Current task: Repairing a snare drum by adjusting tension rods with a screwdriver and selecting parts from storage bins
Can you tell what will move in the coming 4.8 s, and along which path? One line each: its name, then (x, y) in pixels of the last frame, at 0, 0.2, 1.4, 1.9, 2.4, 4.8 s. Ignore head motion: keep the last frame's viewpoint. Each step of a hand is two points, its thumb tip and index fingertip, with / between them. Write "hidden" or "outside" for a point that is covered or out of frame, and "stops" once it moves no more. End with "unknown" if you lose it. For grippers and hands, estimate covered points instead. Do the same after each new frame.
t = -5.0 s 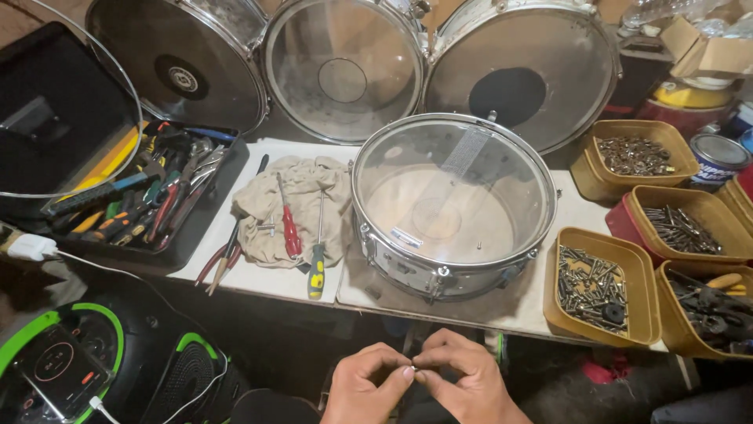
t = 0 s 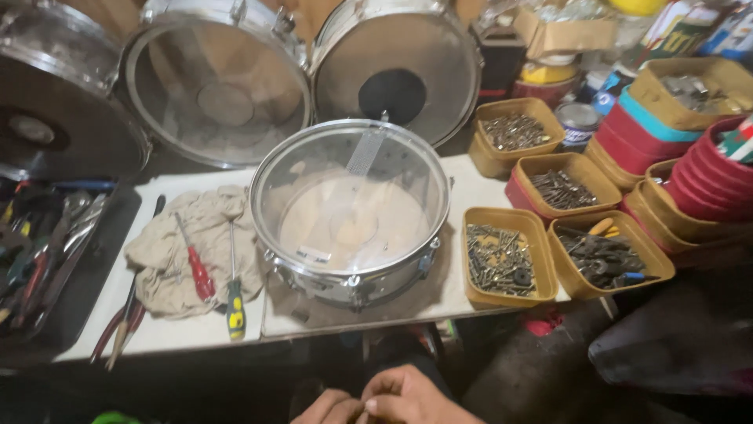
small metal screw with nut: hidden (370, 405) hidden hidden hidden (437, 317)
left hand: (367, 406)/(370, 411) (365, 409)/(369, 410) (359, 405)/outside (373, 404)/(357, 418) (358, 376)/(352, 345) unknown
right hand: (371, 405)/(366, 413) (370, 402)/(372, 414) (369, 398)/(375, 408) (367, 397)/(384, 416) (388, 374)/(396, 384) (436, 310)/(437, 326)

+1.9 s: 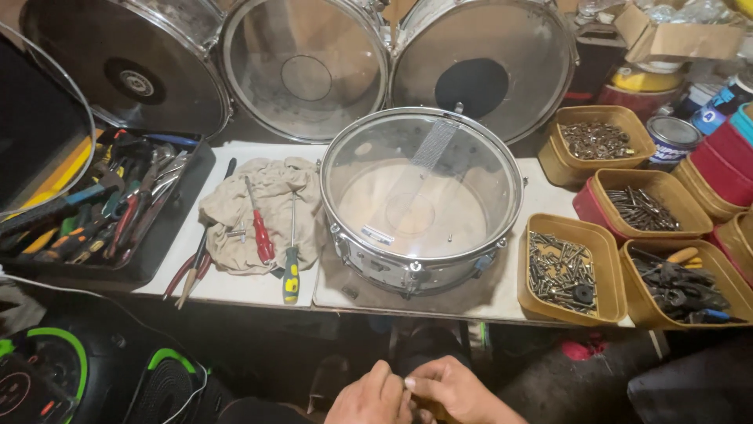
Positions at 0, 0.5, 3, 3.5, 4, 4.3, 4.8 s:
green and yellow screwdriver: (292, 251) (292, 251) hidden (372, 379) (371, 373) (371, 370) (364, 365)
small metal screw with nut: hidden hidden (487, 319) (484, 325) (480, 331) (482, 330) (475, 332)
left hand: (408, 390)/(392, 401) (400, 360)/(397, 330) unknown
right hand: (403, 383)/(418, 404) (427, 365)/(432, 376) (487, 312)/(486, 328) (482, 320)/(479, 328) (482, 324)/(478, 331) stops

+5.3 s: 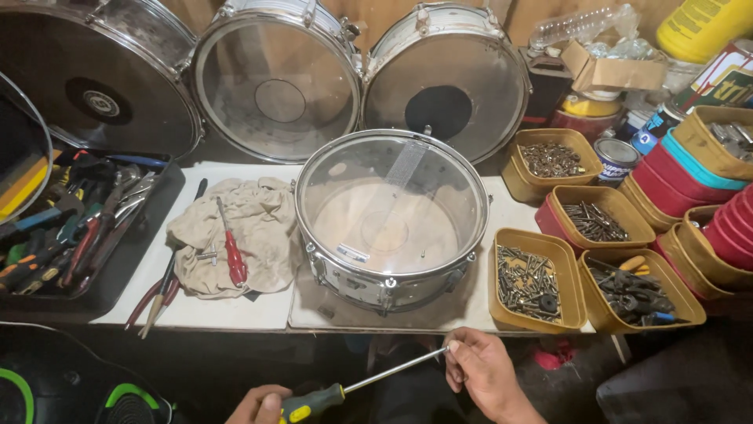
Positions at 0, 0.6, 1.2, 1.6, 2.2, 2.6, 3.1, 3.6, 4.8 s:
green and yellow screwdriver: (340, 392) (337, 391) (226, 339) (258, 266) (263, 271) stops
small metal screw with nut: (448, 347) (440, 345) (418, 341) (401, 338) (386, 355) (388, 364) (390, 383) (385, 379) (407, 387)
left hand: (272, 389)/(293, 397) (291, 401)/(289, 387) (177, 386)/(200, 367) (262, 296)/(239, 286) (382, 361)/(385, 353) (385, 370)/(383, 366) (391, 382)/(373, 398) (379, 365)/(374, 396) (310, 338)/(303, 330)
right hand: (448, 340)/(447, 351) (442, 335)/(447, 354) (418, 337)/(420, 350) (402, 330)/(404, 351) (390, 349)/(390, 363) (390, 358)/(390, 368) (388, 376)/(394, 395) (384, 381)/(386, 385) (404, 380)/(413, 391)

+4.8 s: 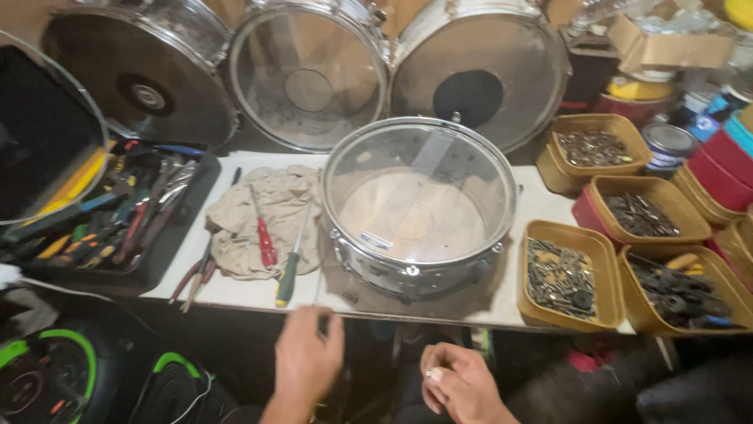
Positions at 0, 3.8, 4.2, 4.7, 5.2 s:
green and yellow screwdriver: (293, 256) (346, 378) (338, 373) (330, 376) (327, 381)
small metal screw with nut: (428, 373) (471, 350) (467, 354) (470, 375) (467, 378)
left hand: (336, 320)/(330, 312) (281, 374)/(295, 362) (271, 367)/(276, 353) (269, 367)/(288, 359) (289, 381)/(289, 361)
right hand: (426, 367)/(435, 379) (472, 345)/(475, 353) (468, 350)/(472, 357) (468, 373)/(473, 375) (464, 374)/(473, 379)

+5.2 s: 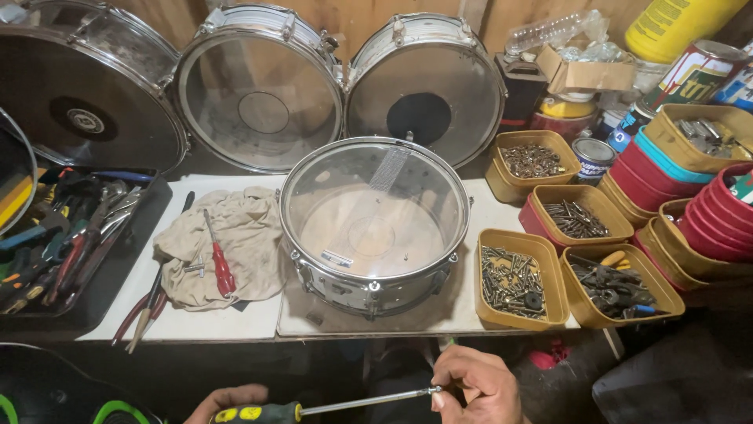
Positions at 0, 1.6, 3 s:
green and yellow screwdriver: (295, 412) hidden (225, 269)
small metal screw with nut: (434, 390) (431, 381) (395, 371)
right hand: (431, 387)/(439, 391) (428, 377)/(433, 383) (396, 367)/(397, 372)

